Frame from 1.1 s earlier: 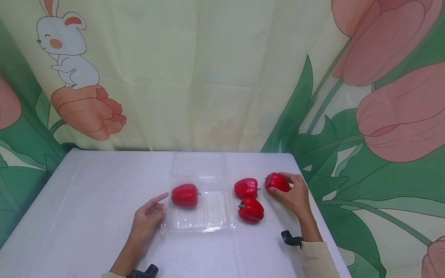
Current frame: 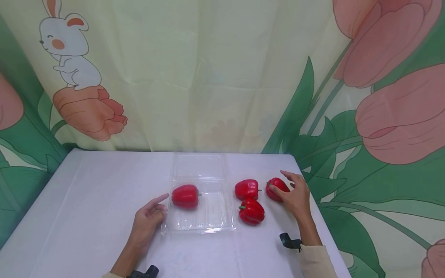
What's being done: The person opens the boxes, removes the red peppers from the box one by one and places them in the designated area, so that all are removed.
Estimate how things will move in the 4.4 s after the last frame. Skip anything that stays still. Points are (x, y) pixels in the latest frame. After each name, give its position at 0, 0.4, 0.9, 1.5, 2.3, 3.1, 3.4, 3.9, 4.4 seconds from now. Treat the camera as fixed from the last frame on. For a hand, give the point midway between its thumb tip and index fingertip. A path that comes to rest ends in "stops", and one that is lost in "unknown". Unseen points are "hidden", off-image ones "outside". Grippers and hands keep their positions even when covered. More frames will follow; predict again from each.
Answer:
right hand: (280, 180) (274, 176) (255, 177) (227, 184) (198, 192) (187, 195) (187, 196) (188, 199) (189, 200)

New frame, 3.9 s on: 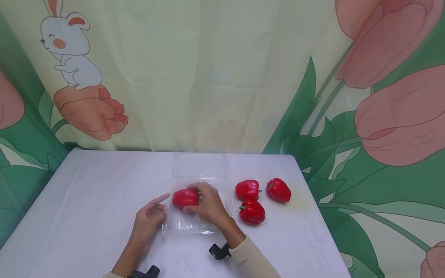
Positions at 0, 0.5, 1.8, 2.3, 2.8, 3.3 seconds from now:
red bell pepper: (186, 199) (187, 201) (233, 185) (249, 186) (266, 191) (279, 201)
right hand: (188, 199) (190, 200) (239, 185) (256, 187) (273, 192) (286, 200)

